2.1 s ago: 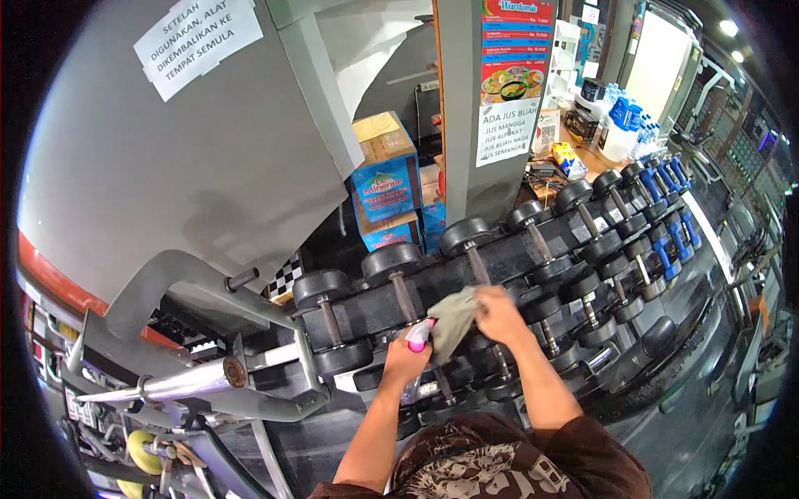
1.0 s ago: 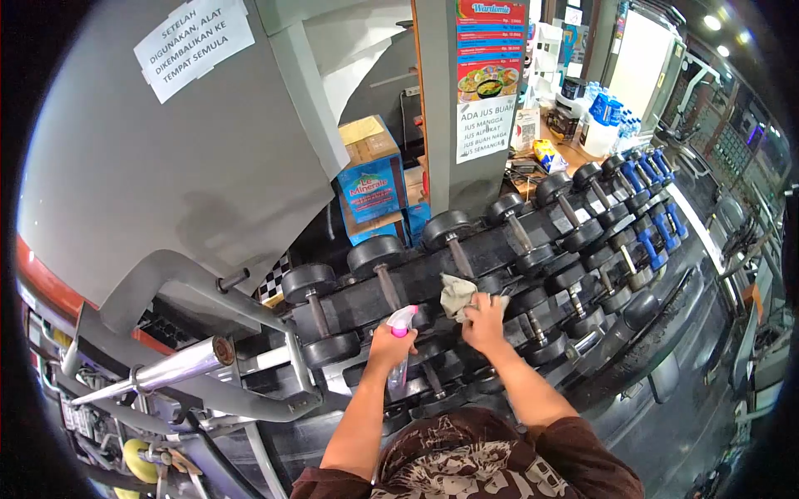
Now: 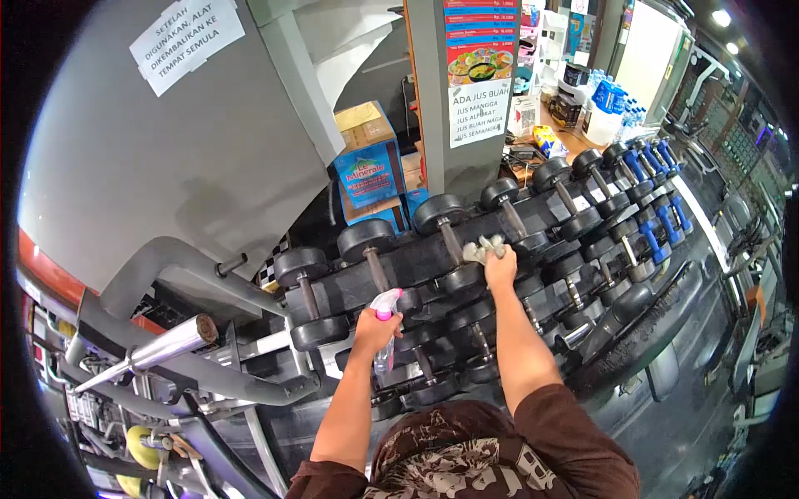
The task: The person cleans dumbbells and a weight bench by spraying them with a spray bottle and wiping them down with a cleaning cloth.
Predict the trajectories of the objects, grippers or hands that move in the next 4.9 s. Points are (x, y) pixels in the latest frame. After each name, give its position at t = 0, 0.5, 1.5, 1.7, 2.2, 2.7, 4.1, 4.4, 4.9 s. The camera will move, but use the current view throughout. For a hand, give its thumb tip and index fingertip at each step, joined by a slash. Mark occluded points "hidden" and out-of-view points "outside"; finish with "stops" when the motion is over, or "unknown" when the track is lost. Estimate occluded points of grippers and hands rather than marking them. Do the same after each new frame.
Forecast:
clear spray bottle with pink and white trigger: (385, 329) (392, 307) (389, 315) (388, 314) (389, 316) (383, 314) (438, 251) (402, 302) (403, 301)
gray-beige cleaning cloth: (484, 251) (444, 272) (414, 203) (453, 204) (426, 174) (407, 220) (525, 275) (533, 239) (532, 223)
left hand: (401, 314)/(399, 308) (409, 286)/(404, 286) (403, 293)/(400, 287) (400, 291)/(399, 287) (406, 299)/(404, 293) (399, 296)/(397, 294) (456, 229)/(453, 238) (413, 280)/(414, 279) (408, 280)/(411, 276)
right hand: (489, 251)/(499, 247) (449, 283)/(454, 274) (431, 217)/(423, 208) (453, 197)/(457, 189) (430, 185)/(432, 178) (411, 230)/(408, 227) (546, 262)/(542, 264) (539, 233)/(549, 232) (532, 228)/(542, 223)

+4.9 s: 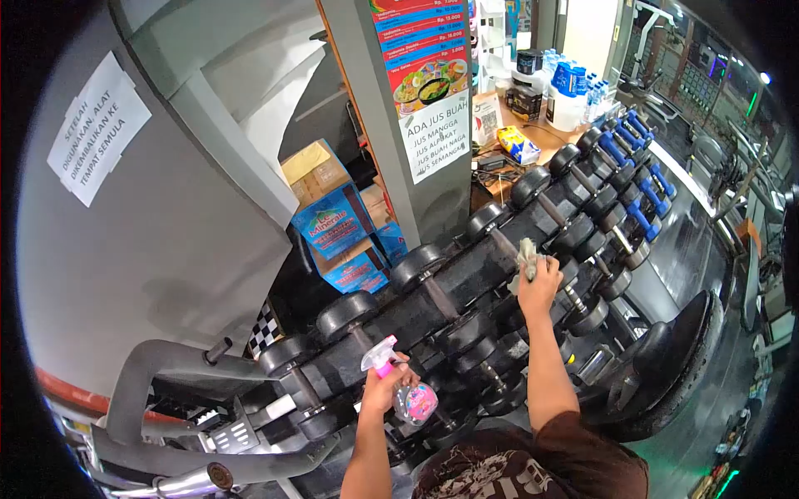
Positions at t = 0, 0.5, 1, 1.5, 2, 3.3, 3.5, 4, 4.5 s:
gray-beige cleaning cloth: (526, 262) (517, 267) (500, 201) (520, 216) (519, 215) (464, 273) (451, 278) stops
right hand: (526, 267)/(536, 259) (519, 265)/(528, 253) (494, 200)/(505, 200) (516, 225)/(520, 217) (511, 226)/(528, 207) (468, 265)/(467, 251) (459, 288)/(456, 276) (466, 277)/(461, 272) (457, 277)/(456, 273)

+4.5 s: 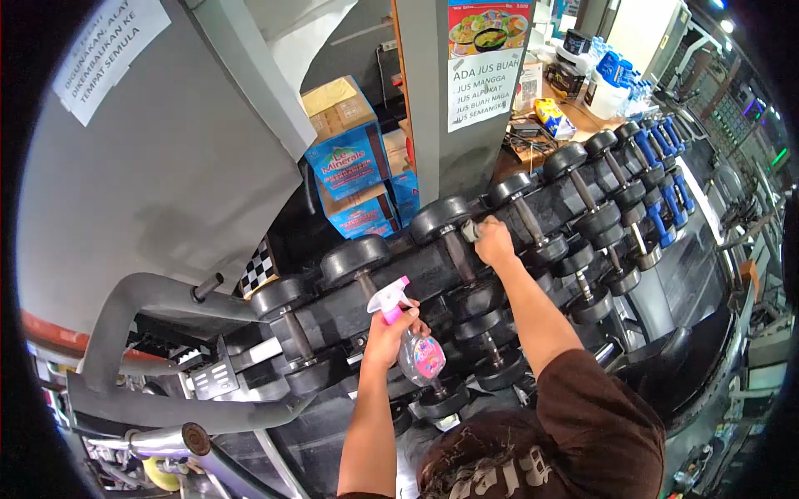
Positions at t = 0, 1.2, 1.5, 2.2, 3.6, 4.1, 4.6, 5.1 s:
clear spray bottle with pink and white trigger: (413, 339) outside outside outside outside outside outside outside
gray-beige cleaning cloth: (472, 231) (484, 467) (488, 485) (437, 462) (367, 442) (374, 447) (403, 441) (369, 442)
left hand: (414, 310)/(417, 304) (393, 493)/(386, 485) outside outside outside outside outside outside
right hand: (480, 237)/(479, 232) (488, 453)/(476, 450) (488, 489)/(481, 476) (436, 466)/(428, 456) (374, 445)/(366, 444) (383, 454)/(368, 442) (412, 440)/(402, 433) (384, 448)/(369, 443)

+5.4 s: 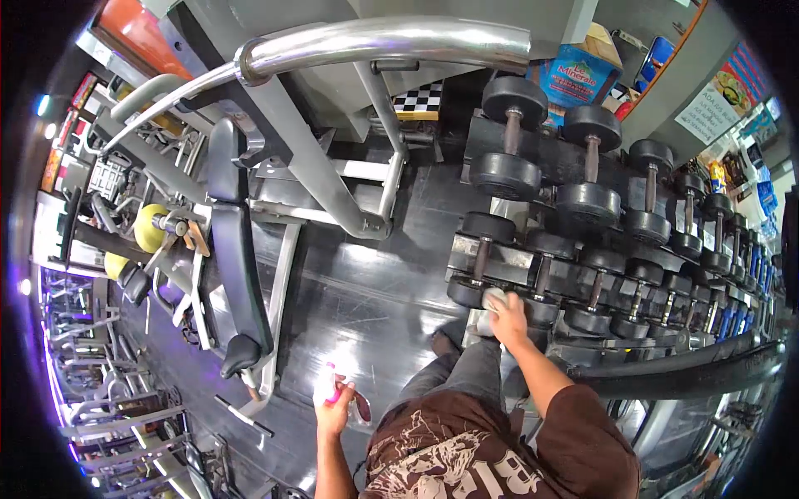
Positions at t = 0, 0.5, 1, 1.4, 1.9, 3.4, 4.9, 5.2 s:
clear spray bottle with pink and white trigger: (342, 394) (348, 388) (344, 381) (333, 393) (344, 382) (315, 434) (471, 282) (476, 259)
gray-beige cleaning cloth: (491, 308) (482, 309) (450, 286) (498, 305) (478, 300) (509, 316) (554, 313) (570, 288)
left hand: (352, 386)/(342, 378) (357, 381)/(349, 373) (353, 373)/(343, 363) (340, 385)/(330, 377) (352, 372)/(343, 363) (315, 422)/(306, 416) (487, 268)/(479, 273) (490, 248)/(483, 257)
right hand: (494, 314)/(489, 296) (488, 321)/(480, 307) (448, 294)/(444, 287) (500, 317)/(497, 302) (482, 312)/(478, 306) (498, 325)/(503, 309) (557, 303)/(556, 295) (576, 278)/(574, 274)

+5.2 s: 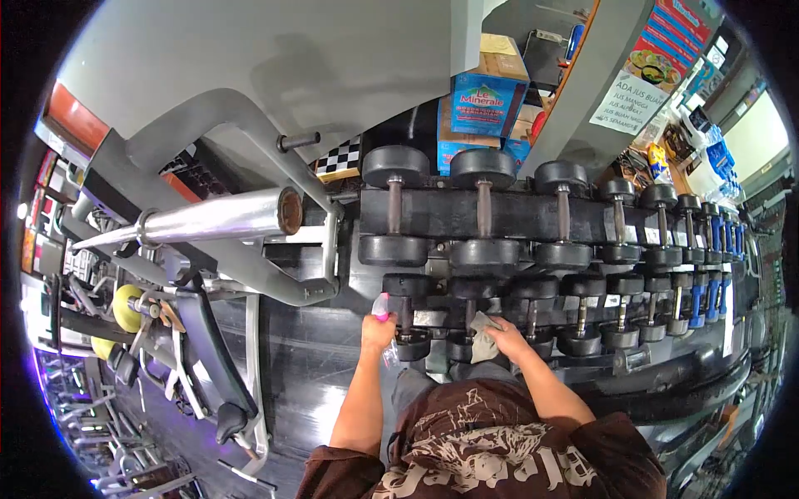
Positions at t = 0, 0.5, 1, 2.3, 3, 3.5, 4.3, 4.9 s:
clear spray bottle with pink and white trigger: (385, 327) (359, 349) (301, 368) (290, 349) (300, 354) (305, 360) (303, 362) (299, 364)
gray-beige cleaning cloth: (483, 336) (415, 295) (434, 291) (402, 280) (415, 281) (379, 284) (380, 282) (421, 280)
left hand: (395, 315)/(392, 323) (373, 342)/(366, 336) (311, 360)/(305, 352) (300, 342)/(294, 334) (312, 346)/(306, 337) (313, 353)/(306, 345) (315, 357)/(308, 350) (311, 358)/(305, 352)
right hand: (485, 327)/(487, 319) (421, 311)/(416, 295) (430, 299)/(431, 288) (406, 289)/(398, 279) (421, 297)/(412, 282) (387, 289)/(377, 280) (385, 290)/(383, 283) (414, 284)/(421, 276)

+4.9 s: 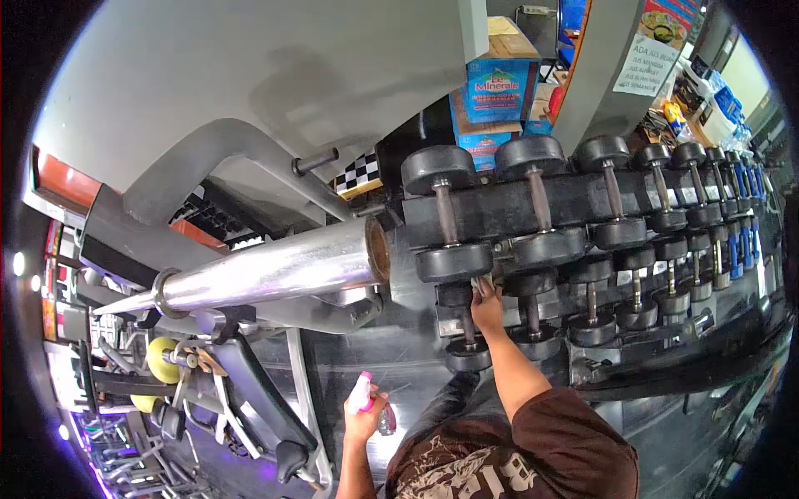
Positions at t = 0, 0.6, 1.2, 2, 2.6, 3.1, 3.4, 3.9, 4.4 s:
clear spray bottle with pink and white trigger: (373, 404) (473, 410) (525, 400) (475, 464) (485, 460) (480, 457) (469, 472) (475, 467) (470, 473)
gray-beige cleaning cloth: (482, 286) (555, 354) (605, 378) (565, 350) (547, 350) (509, 358) (543, 348) (519, 361) (525, 350)
left hand: (386, 395)/(377, 389) (487, 413)/(477, 404) (535, 400)/(525, 395) (485, 457)/(474, 453) (497, 451)/(486, 447) (486, 449)/(476, 444) (475, 463)/(463, 459) (482, 458)/(468, 453) (475, 463)/(462, 458)
right hand: (476, 291)/(480, 282) (558, 347)/(559, 340) (608, 374)/(608, 365) (566, 365)/(562, 354) (557, 363)/(551, 357) (511, 368)/(507, 363) (554, 364)/(546, 354) (517, 357)/(514, 351) (506, 365)/(507, 358)

